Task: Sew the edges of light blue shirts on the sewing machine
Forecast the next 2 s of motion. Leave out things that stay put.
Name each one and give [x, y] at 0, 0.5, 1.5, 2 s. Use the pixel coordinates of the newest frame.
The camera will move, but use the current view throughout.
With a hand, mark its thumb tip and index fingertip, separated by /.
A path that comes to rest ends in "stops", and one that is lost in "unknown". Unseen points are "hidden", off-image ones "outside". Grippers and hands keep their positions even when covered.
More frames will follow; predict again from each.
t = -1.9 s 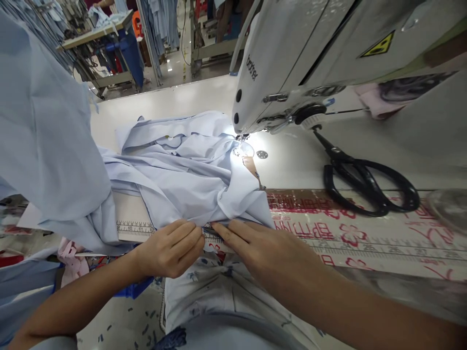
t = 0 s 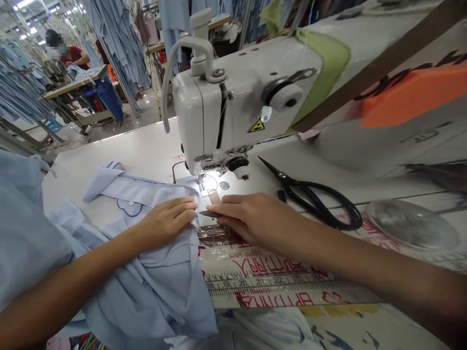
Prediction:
left hand: [191, 219]/[200, 217] [188, 207]/[194, 210] stops
right hand: [218, 216]/[208, 214] [218, 222]/[208, 220] [212, 223]/[204, 226] [209, 223]/[204, 225]

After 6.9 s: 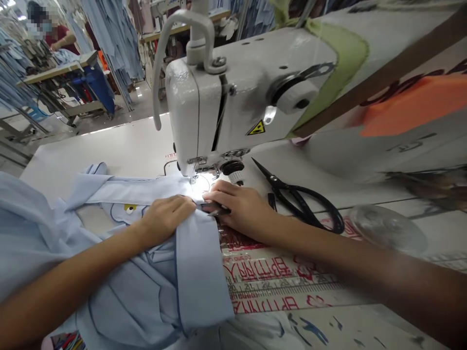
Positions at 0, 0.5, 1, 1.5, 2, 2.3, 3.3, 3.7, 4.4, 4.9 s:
light blue shirt with dark blue piping: [150, 267] [151, 259] [153, 257] [152, 257] [151, 262] [151, 261] [153, 253] stops
small metal thread snips: [220, 211] [217, 231] [221, 233] [211, 198] [218, 201] [216, 195] [211, 221] [214, 227] [213, 224] [212, 229]
left hand: [189, 209]/[195, 211] [192, 206]/[197, 208] [196, 202]/[201, 201] [194, 200]/[199, 200] [195, 203]/[194, 202] [195, 203]/[195, 201] [190, 207]/[188, 209] stops
right hand: [213, 206]/[205, 201] [213, 214]/[209, 215] [221, 218]/[209, 215] [207, 200]/[208, 192] [212, 203]/[204, 190] [209, 196]/[206, 186] [212, 201]/[200, 197] [214, 202]/[204, 205] [215, 200]/[205, 204] [215, 203]/[206, 208]

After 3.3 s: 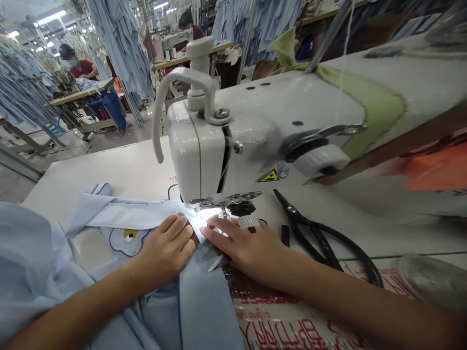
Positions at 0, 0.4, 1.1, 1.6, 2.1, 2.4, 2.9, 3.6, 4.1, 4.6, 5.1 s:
light blue shirt with dark blue piping: [150, 297] [151, 297] [156, 300] [151, 301] [152, 296] [145, 321] [154, 307] [149, 319] [149, 330] [151, 326] [154, 322]
small metal thread snips: [218, 261] [221, 270] [221, 266] [219, 274] [218, 265] [217, 256] [205, 232] [221, 241] [222, 267] [220, 250] [217, 263]
left hand: [194, 242]/[191, 243] [194, 241]/[192, 243] [196, 240]/[195, 242] [196, 240]/[195, 241] [193, 230]/[192, 232] [196, 259]/[208, 246] [175, 238]/[183, 226] [197, 266]/[212, 264] [196, 278]/[210, 267] [198, 281]/[212, 269] [202, 272]/[213, 267]
right hand: [220, 236]/[206, 228] [222, 239]/[210, 239] [222, 236]/[211, 238] [222, 242]/[212, 244] [223, 238]/[213, 239] [226, 236]/[216, 235] [205, 236]/[203, 223] [227, 237]/[211, 226] [211, 246]/[201, 240] [214, 239]/[203, 232] [216, 236]/[207, 235]

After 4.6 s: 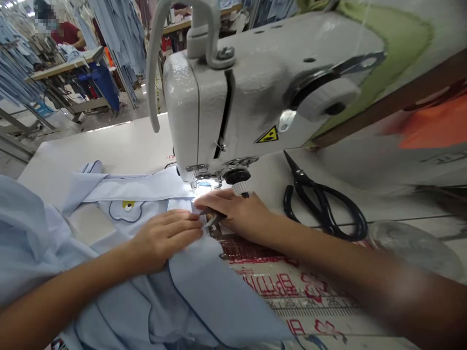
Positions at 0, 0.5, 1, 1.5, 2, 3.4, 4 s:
light blue shirt with dark blue piping: [150, 282] [152, 279] [163, 269] [155, 263] [154, 266] [150, 266] [154, 268]
small metal thread snips: [213, 220] [209, 231] [228, 198] [216, 190] [227, 183] [210, 192] [213, 192]
left hand: [192, 244]/[205, 234] [196, 238]/[206, 233] [188, 217]/[201, 200] [192, 214]/[203, 199] [192, 216]/[202, 200] [194, 200]/[194, 203] [196, 209]/[200, 208]
right hand: [208, 211]/[198, 205] [209, 207]/[201, 208] [223, 209]/[223, 199] [226, 185]/[233, 193] [230, 189]/[226, 185] [217, 187]/[221, 197] [224, 193]/[219, 190]

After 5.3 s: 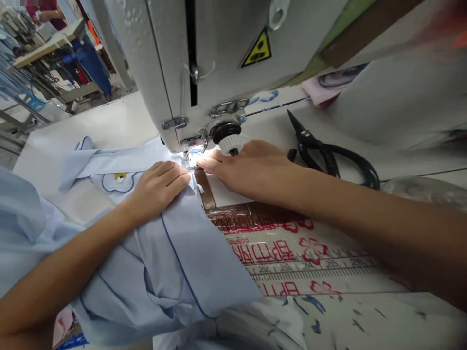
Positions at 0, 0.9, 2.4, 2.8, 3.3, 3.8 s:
light blue shirt with dark blue piping: [146, 243] [139, 239] [147, 249] [148, 251] [142, 262] [151, 240]
small metal thread snips: [201, 168] [201, 168] [219, 215] [221, 217] [224, 219] [226, 213]
left hand: [185, 181]/[191, 181] [176, 177]/[182, 176] [177, 205]/[184, 203] [178, 197]/[186, 193] [192, 213]/[195, 213] [184, 186]/[192, 181]
right hand: [219, 165]/[207, 169] [216, 175]/[211, 173] [222, 193]/[207, 201] [218, 202]/[205, 210] [210, 200]/[211, 204] [212, 192]/[206, 195]

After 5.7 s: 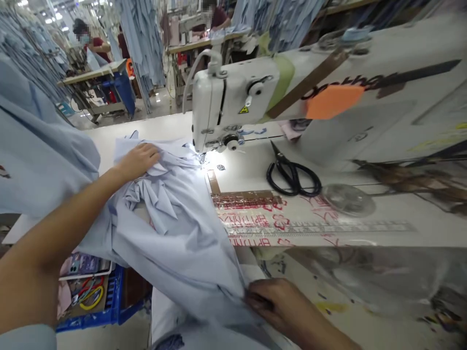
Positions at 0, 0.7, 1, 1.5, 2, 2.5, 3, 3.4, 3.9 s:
light blue shirt with dark blue piping: [171, 214] [170, 191] stops
small metal thread snips: [261, 302] [263, 226] [229, 200] [226, 198] [229, 199] [229, 197] [232, 200] stops
left hand: [158, 159]/[159, 162] [197, 222]/[198, 229] [208, 226]/[211, 226] [210, 232]/[212, 231] [204, 236]/[204, 237] [204, 239]/[204, 239] [221, 251]/[215, 246] [209, 241]/[208, 238] [207, 240]/[206, 239]
right hand: [242, 294]/[250, 305] [271, 218]/[237, 209] [224, 187]/[209, 184] [220, 186]/[206, 183] [222, 190]/[210, 186] [224, 188]/[209, 185] [223, 190]/[212, 188] stops

